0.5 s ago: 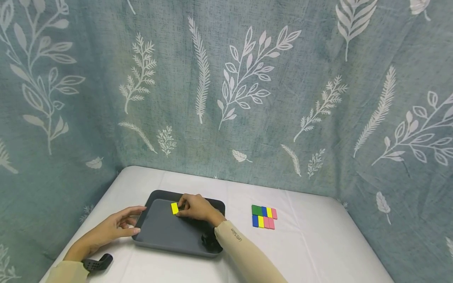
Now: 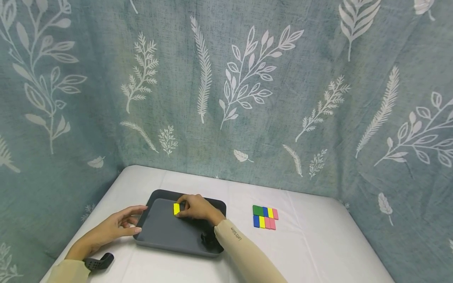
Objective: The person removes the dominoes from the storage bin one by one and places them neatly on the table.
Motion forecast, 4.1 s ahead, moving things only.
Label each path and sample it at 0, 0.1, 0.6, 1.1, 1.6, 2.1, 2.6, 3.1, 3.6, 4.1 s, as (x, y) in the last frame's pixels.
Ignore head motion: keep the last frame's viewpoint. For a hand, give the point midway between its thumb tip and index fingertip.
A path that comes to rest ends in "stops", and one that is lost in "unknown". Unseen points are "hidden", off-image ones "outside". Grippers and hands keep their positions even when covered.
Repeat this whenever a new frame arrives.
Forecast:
yellow domino: (176, 209) (177, 209) (182, 205) (199, 202) (221, 206) (242, 211) (261, 215) (275, 219) (278, 222) (278, 222)
right hand: (184, 207) (184, 207) (189, 203) (205, 201) (227, 204) (247, 210) (266, 214) (279, 217) (282, 220) (281, 221)

